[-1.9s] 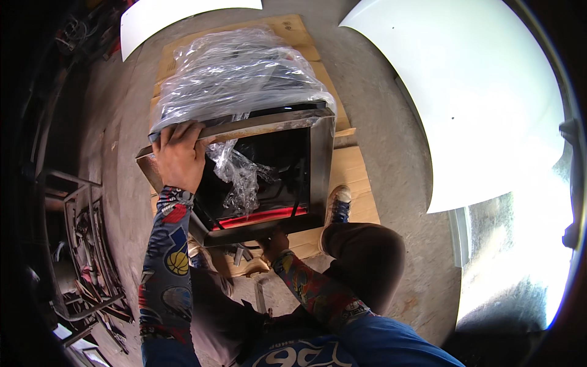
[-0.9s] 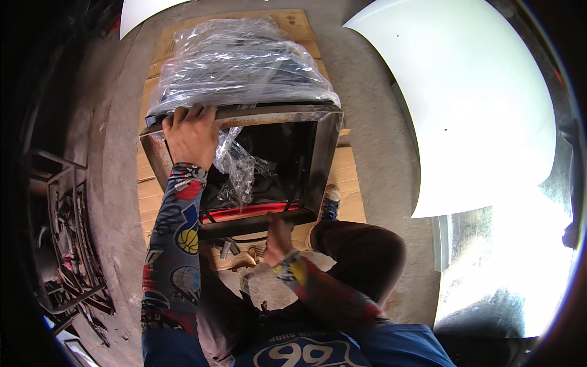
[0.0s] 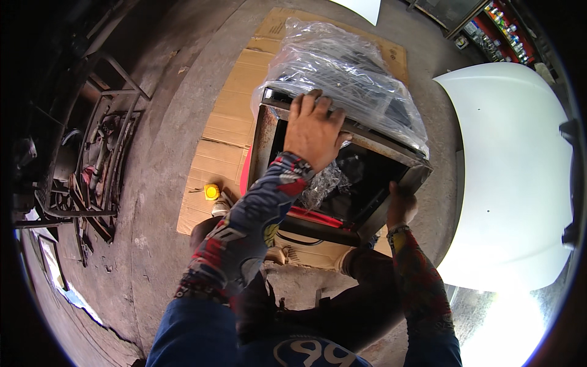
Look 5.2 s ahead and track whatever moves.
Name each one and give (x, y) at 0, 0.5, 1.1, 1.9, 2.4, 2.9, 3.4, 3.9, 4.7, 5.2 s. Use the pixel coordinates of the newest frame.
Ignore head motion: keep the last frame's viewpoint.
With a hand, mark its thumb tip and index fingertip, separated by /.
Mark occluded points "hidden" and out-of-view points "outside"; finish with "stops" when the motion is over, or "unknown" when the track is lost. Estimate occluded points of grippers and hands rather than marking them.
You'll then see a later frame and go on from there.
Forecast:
left hand: (346, 130)/(338, 113) (262, 141)/(253, 141) (260, 123)/(251, 129) (260, 119)/(246, 122) (261, 118)/(248, 125) (262, 120)/(250, 125) (262, 120)/(250, 127) (262, 120)/(250, 126) stops

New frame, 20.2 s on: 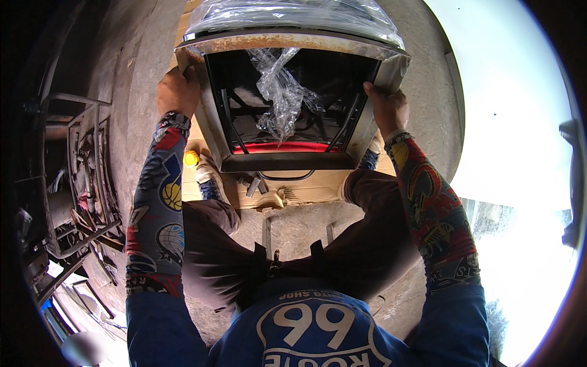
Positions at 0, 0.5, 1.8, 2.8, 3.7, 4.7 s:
left hand: (191, 67)/(181, 74) (191, 67)/(182, 74) (194, 66)/(185, 76) (204, 59)/(203, 68) (212, 64)/(210, 65) (211, 63)/(210, 66)
right hand: (366, 85)/(381, 91) (366, 85)/(380, 91) (368, 86)/(381, 90) (377, 81)/(380, 87) stops

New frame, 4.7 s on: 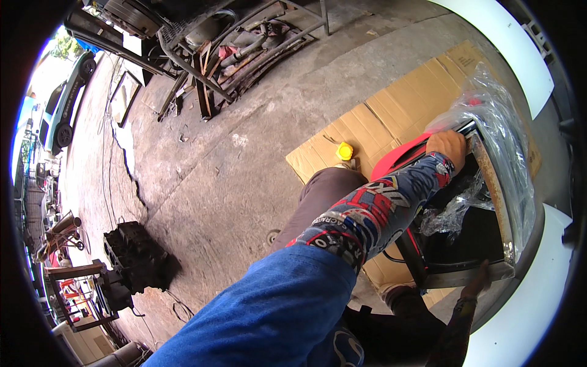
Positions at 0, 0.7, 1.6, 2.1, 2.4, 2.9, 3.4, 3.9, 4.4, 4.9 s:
left hand: (458, 149)/(453, 147) (462, 145)/(448, 138) (454, 139)/(443, 131) (457, 142)/(443, 133) (457, 141)/(442, 134) (458, 142)/(442, 133) (458, 139)/(444, 128) (448, 130)/(436, 122) (451, 137)/(439, 126) (454, 139)/(440, 131)

